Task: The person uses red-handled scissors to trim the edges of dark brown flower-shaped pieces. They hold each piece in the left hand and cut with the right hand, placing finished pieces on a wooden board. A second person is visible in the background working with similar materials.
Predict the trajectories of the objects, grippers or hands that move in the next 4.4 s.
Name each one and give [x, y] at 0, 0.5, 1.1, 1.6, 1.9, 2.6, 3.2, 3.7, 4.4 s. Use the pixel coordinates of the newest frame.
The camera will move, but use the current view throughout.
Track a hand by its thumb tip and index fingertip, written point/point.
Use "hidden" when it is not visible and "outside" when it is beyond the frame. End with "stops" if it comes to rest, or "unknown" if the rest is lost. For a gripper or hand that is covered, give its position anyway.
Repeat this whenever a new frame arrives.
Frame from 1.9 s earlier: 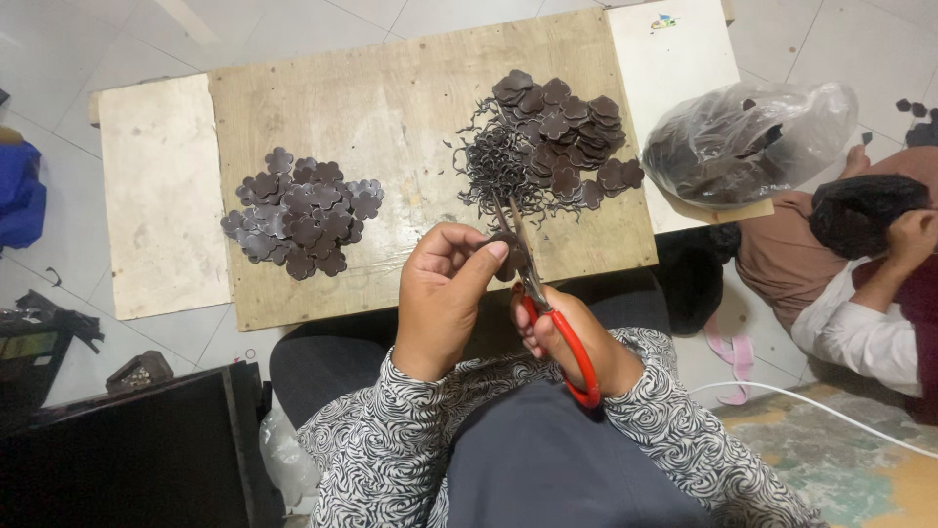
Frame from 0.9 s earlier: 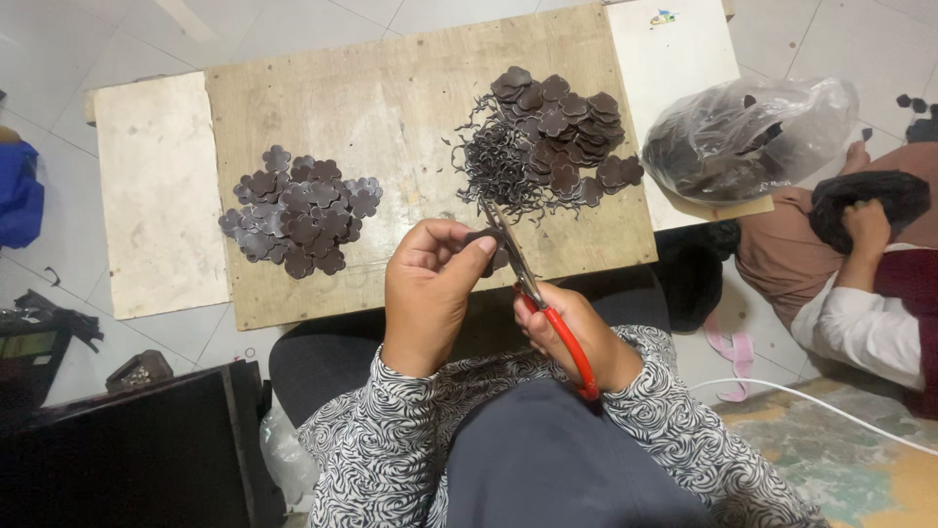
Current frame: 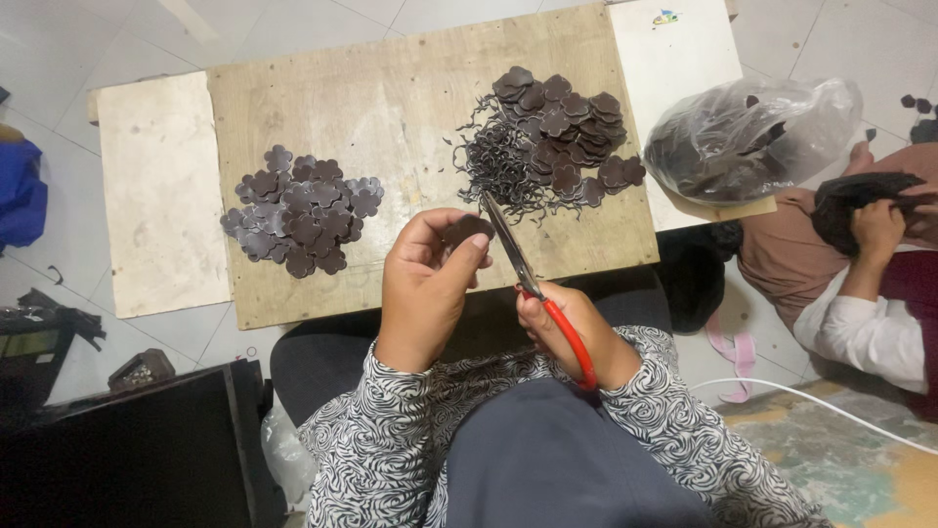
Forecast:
dark brown flower-shaped piece: [471, 235] [483, 233] [493, 231] [473, 228] [477, 238] stops
left hand: [481, 239]/[474, 222] [492, 242]/[481, 229] [503, 236]/[492, 228] [484, 232]/[473, 222] [485, 241]/[474, 228] [489, 243]/[478, 232] [487, 246]/[474, 227] [481, 252]/[466, 224] [481, 249]/[456, 218]
right hand: [526, 302]/[525, 323] [528, 323]/[516, 322] [525, 303]/[514, 317] [525, 308]/[516, 322] [526, 319]/[516, 322] [522, 310]/[520, 327] [525, 321]/[520, 331] stops

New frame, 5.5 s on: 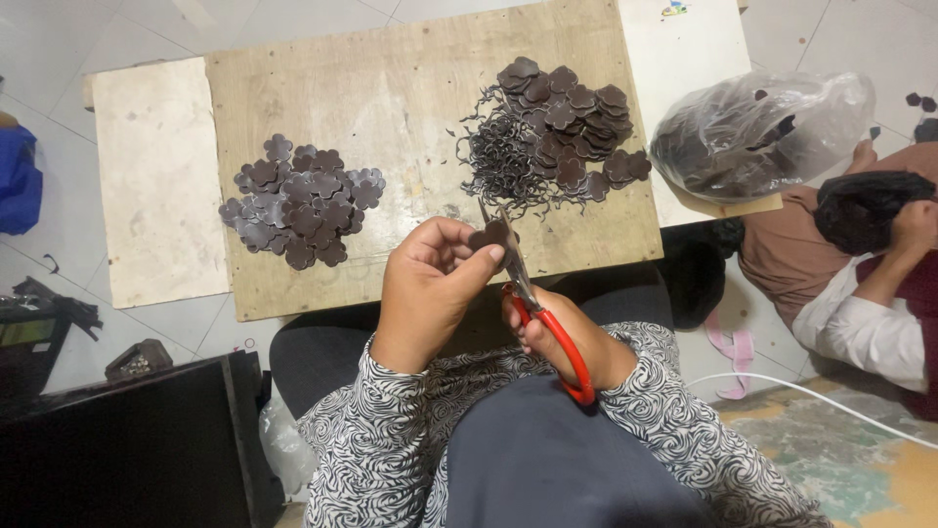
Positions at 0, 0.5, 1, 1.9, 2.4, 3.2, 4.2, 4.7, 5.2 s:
dark brown flower-shaped piece: [492, 241] [492, 244] [496, 247] [498, 249] [509, 253] [496, 251] [482, 246] [481, 244] [467, 238]
left hand: [494, 252]/[481, 244] [492, 250]/[490, 247] [501, 255]/[498, 252] [493, 248]/[491, 242] [505, 255]/[502, 252] [490, 252]/[489, 246] [482, 245]/[481, 249] [480, 242]/[480, 248] [472, 243]/[471, 237]
right hand: [532, 330]/[514, 329] [535, 326]/[516, 328] [543, 326]/[514, 327] [539, 316]/[516, 326] [542, 318]/[515, 324] [532, 312]/[523, 326] [529, 318]/[516, 325] [525, 309]/[517, 327] [529, 300]/[521, 319]

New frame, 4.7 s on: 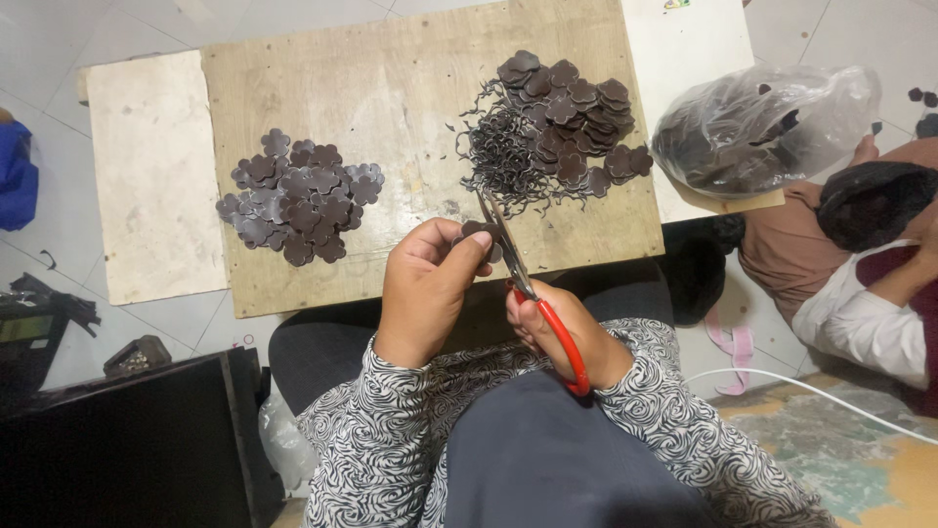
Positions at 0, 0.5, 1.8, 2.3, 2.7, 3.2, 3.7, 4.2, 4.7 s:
left hand: [481, 238]/[480, 244] [472, 240]/[471, 234] [475, 247]/[457, 223] [476, 251]/[453, 222] [478, 250]/[455, 221] [478, 253]/[455, 223] [491, 245]/[495, 242] stops
right hand: [526, 306]/[518, 324] [530, 297]/[522, 316] [524, 324]/[516, 326] [519, 327]/[516, 327] [517, 332]/[516, 330] [519, 334]/[517, 330] [525, 312]/[516, 324] [528, 320]/[506, 320] [528, 310]/[505, 315]

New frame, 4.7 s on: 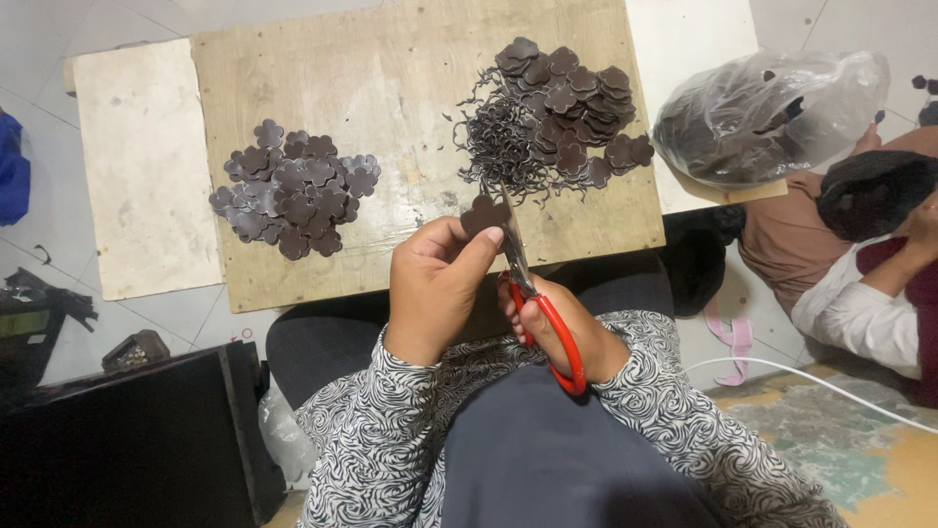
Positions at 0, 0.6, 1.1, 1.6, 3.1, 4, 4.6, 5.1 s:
red-handled scissors: [526, 285] [527, 286] [522, 288] [521, 290] [511, 286] [528, 286] [516, 291] [498, 290]
dark brown flower-shaped piece: [485, 219] [480, 221] [476, 224] [482, 228] [471, 231] [483, 229] [479, 233] [456, 237]
left hand: [493, 234]/[495, 241] [485, 238]/[492, 238] [477, 240]/[483, 243] [486, 245]/[487, 250] [474, 239]/[472, 230] [484, 238]/[476, 224] [478, 246]/[469, 235] [456, 248]/[449, 234]
right hand: [528, 304]/[504, 309] [530, 312]/[520, 321] [525, 314]/[520, 325] [525, 321]/[512, 322] [509, 316]/[499, 314] [533, 317]/[512, 315] [520, 323]/[504, 320] [496, 330]/[492, 323]

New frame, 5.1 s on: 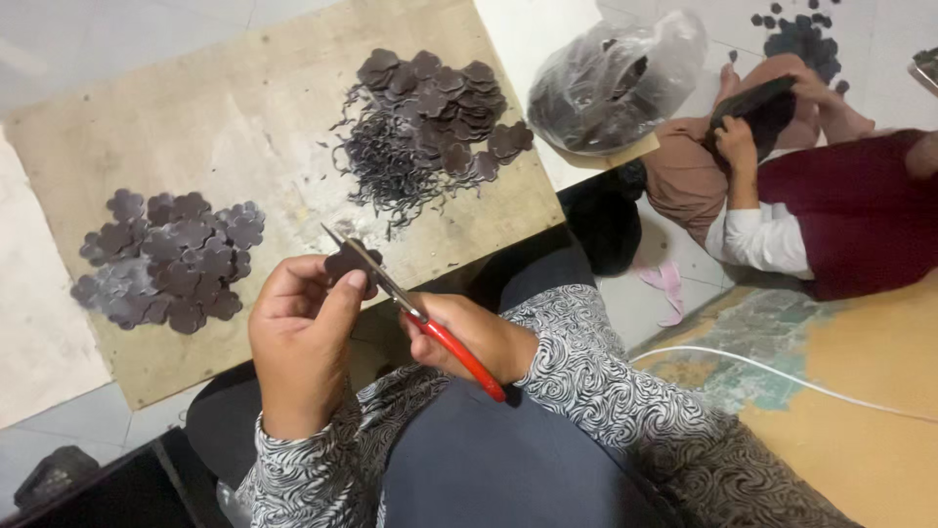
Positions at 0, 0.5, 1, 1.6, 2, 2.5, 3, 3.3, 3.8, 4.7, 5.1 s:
red-handled scissors: [412, 308] [419, 307] [433, 305] [435, 307] [439, 308] [445, 305] [445, 300] [447, 296] [450, 290] [477, 233] [523, 190]
dark brown flower-shaped piece: [353, 267] [360, 263] [379, 262] [382, 265] [385, 265] [402, 272] [405, 268] [410, 261] [411, 258] [214, 260] hidden
left hand: [356, 278]/[346, 266] [366, 271]/[355, 262] [388, 273]/[374, 261] [392, 276]/[382, 269] [391, 275]/[389, 274] [396, 277]/[391, 272] [401, 278]/[397, 277] [409, 272]/[402, 275] [404, 268]/[398, 268] [228, 265]/[167, 257] [400, 275]/[324, 245]
right hand: [415, 351]/[419, 341] [422, 350]/[412, 335] [440, 343]/[417, 327] [448, 347]/[425, 335] [447, 348]/[424, 331] [466, 339]/[424, 332] [452, 325]/[428, 326] [444, 323]/[434, 326] [453, 309]/[446, 328] [462, 264]/[474, 263] [498, 218]/[511, 215]

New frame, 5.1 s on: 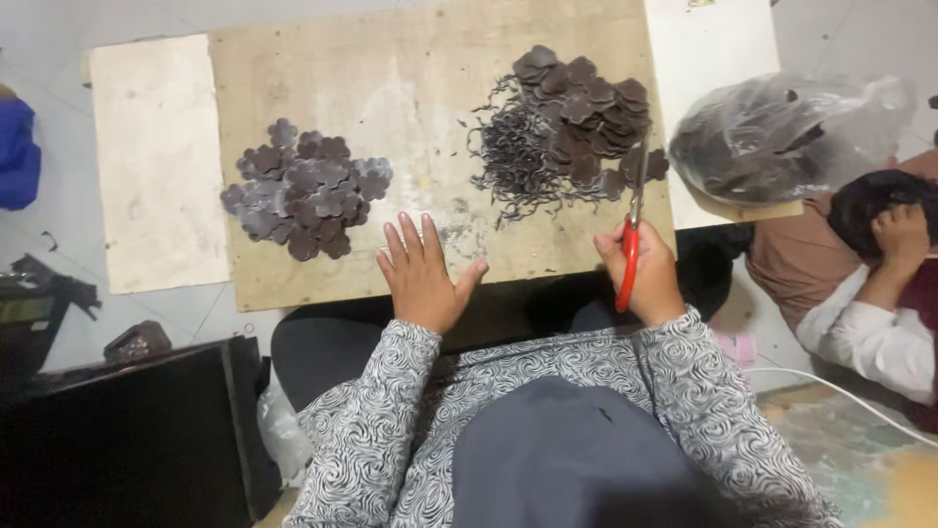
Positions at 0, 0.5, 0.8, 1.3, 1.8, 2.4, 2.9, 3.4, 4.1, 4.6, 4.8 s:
red-handled scissors: [635, 219] [663, 169] [658, 172] [658, 164] [661, 167] [677, 169] [681, 173] [680, 168] [658, 163] outside outside
dark brown flower-shaped piece: hidden hidden hidden hidden [574, 170] [558, 174] [550, 182] [526, 201] [502, 200] [503, 207] [506, 209]
left hand: [485, 265]/[426, 216] [545, 197]/[478, 133] [553, 182]/[521, 123] [562, 180]/[553, 148] [579, 183]/[571, 152] [576, 176]/[567, 170] [559, 184]/[555, 172] [533, 204]/[530, 194] [509, 200]/[504, 187] [514, 208]/[510, 195] [517, 211]/[512, 197]
right hand: [600, 239]/[613, 240] [615, 198]/[625, 195] [609, 197]/[621, 195] [611, 191]/[619, 188] [611, 191]/[621, 187] [630, 184]/[636, 185] [636, 190]/[639, 194] [634, 186]/[639, 188] [608, 184]/[620, 188] outside outside

